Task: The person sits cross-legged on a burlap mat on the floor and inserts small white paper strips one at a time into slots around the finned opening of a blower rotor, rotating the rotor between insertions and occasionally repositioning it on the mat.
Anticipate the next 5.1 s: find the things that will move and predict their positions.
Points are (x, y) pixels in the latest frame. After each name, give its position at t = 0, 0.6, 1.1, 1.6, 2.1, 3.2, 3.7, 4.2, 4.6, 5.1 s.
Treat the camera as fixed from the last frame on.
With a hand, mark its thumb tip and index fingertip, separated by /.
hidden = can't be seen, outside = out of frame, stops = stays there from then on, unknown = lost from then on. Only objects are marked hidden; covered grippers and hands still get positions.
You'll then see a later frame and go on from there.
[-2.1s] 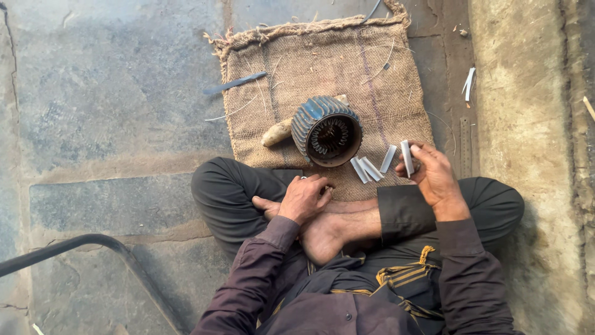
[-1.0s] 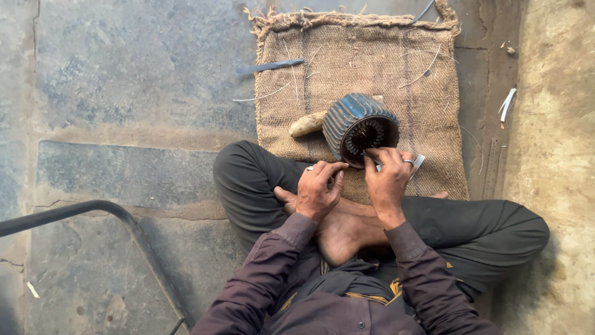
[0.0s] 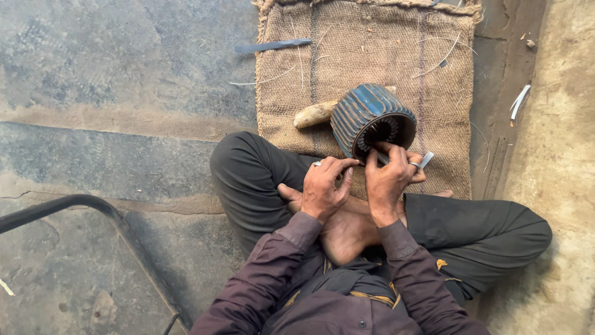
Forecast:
folded white paper strip: hidden hidden (385, 158) (374, 179) (369, 183) hidden hidden hidden hidden (389, 161)
left hand: (352, 171)/(356, 162) (354, 171)/(357, 162) (359, 172)/(360, 160) (360, 183)/(362, 174) (362, 186)/(361, 179) (355, 162)/(356, 155) stops
right hand: (369, 150)/(377, 148) (375, 149)/(388, 143) (384, 158)/(398, 150) (370, 185)/(380, 172) (371, 187)/(371, 179) (379, 151)/(385, 149) (386, 153)/(392, 150) (392, 148)/(399, 145) (393, 153)/(395, 149) (389, 166)/(398, 159)

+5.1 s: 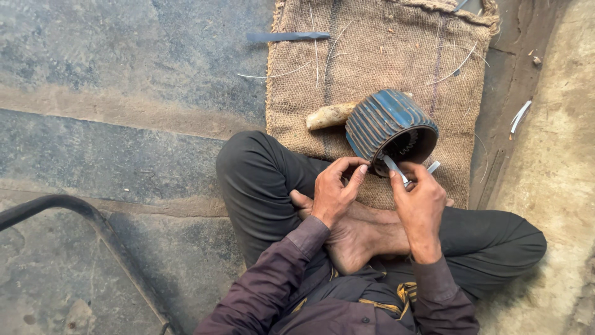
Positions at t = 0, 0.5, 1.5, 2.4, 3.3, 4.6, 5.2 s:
folded white paper strip: (392, 167) (383, 162) (359, 154) hidden hidden hidden hidden
folded white paper strip: (396, 179) (396, 179) (396, 179) (396, 179) (396, 179) (396, 179) (371, 159)
left hand: (365, 167)/(365, 161) (355, 165)/(355, 159) (332, 158)/(329, 153) (332, 160)/(329, 155) (329, 157)/(327, 152) (329, 157)/(326, 153) (324, 150)/(321, 145)
right hand: (393, 171)/(402, 165) (378, 164)/(391, 154) (359, 156)/(409, 133) (355, 154)/(404, 131) (352, 149)/(401, 128) (400, 170)/(418, 155) (362, 161)/(374, 149)

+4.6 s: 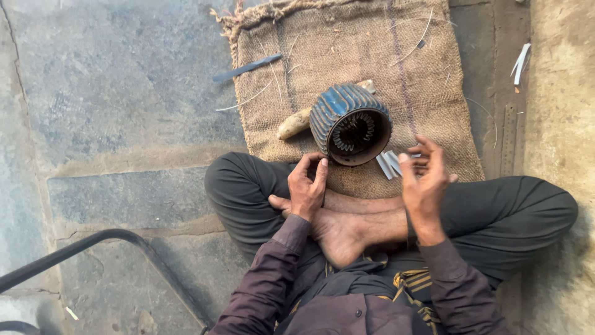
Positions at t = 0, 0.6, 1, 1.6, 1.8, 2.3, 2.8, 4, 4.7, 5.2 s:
folded white paper strip: (384, 167) (373, 150) (382, 154) (337, 183) (342, 187) (373, 193) (401, 205) (373, 167) hidden hidden
left hand: (324, 160)/(323, 157) (320, 155)/(318, 151) (322, 155)/(320, 151) (326, 155)/(325, 151) (327, 154)/(326, 151) (327, 155)/(326, 151) (327, 156)/(326, 151) (347, 165)/(350, 165) stops
right hand: (404, 156)/(421, 136) (376, 157)/(385, 142) (382, 159)/(388, 151) (340, 185)/(337, 174) (346, 189)/(342, 182) (377, 196)/(370, 190) (406, 212)/(392, 205) (365, 166)/(369, 157) (370, 142)/(375, 138) (370, 142)/(384, 133)

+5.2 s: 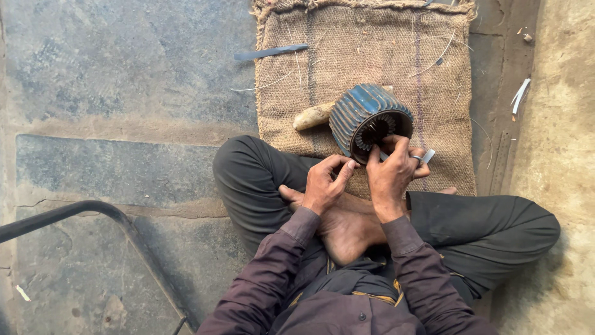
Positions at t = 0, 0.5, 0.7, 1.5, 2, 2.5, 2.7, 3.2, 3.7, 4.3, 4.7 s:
left hand: (353, 163)/(354, 163) (352, 163)/(354, 163) (352, 162)/(353, 162) (353, 162)/(354, 162) (351, 162)/(352, 162) (348, 160)/(349, 160) (348, 160)/(350, 160) (346, 161)/(347, 160) (344, 162)/(344, 161) stops
right hand: (372, 147)/(387, 140) (374, 146)/(385, 140) (375, 146)/(385, 140) (375, 150)/(386, 134) (379, 158)/(386, 153) (372, 156)/(380, 149) (368, 154)/(377, 144) (373, 154)/(414, 126) (367, 150)/(406, 124) (364, 148)/(400, 123) (371, 151)/(413, 127)

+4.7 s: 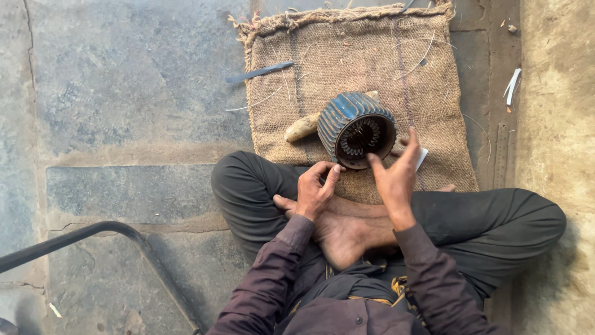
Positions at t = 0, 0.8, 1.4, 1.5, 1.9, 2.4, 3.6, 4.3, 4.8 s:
folded white paper strip: hidden (379, 169) (378, 171) (378, 173) (383, 170) (387, 168) (387, 172) (392, 170) (378, 152)
right hand: (370, 156)/(409, 128) (378, 175)/(386, 167) (377, 175)/(386, 162) (380, 172)/(387, 164) (385, 173)/(392, 159) (386, 170)/(395, 154) (383, 177)/(389, 168) (388, 174)/(397, 166) (378, 155)/(383, 148)

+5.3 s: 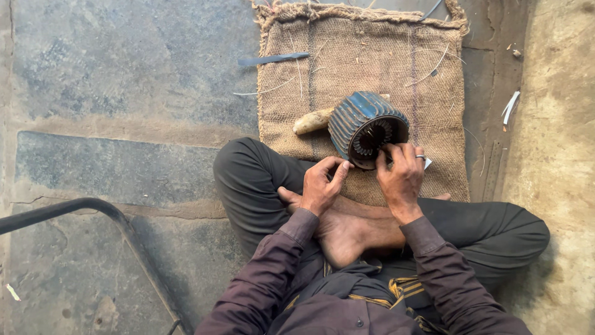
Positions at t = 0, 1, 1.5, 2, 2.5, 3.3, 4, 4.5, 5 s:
right hand: (380, 153)/(387, 148) (379, 158)/(383, 153) (386, 158)/(383, 140) (379, 157)/(386, 138) (381, 156)/(394, 134) (384, 165)/(393, 155) (382, 158)/(388, 153) (381, 157)/(384, 150) (376, 166)/(381, 155)

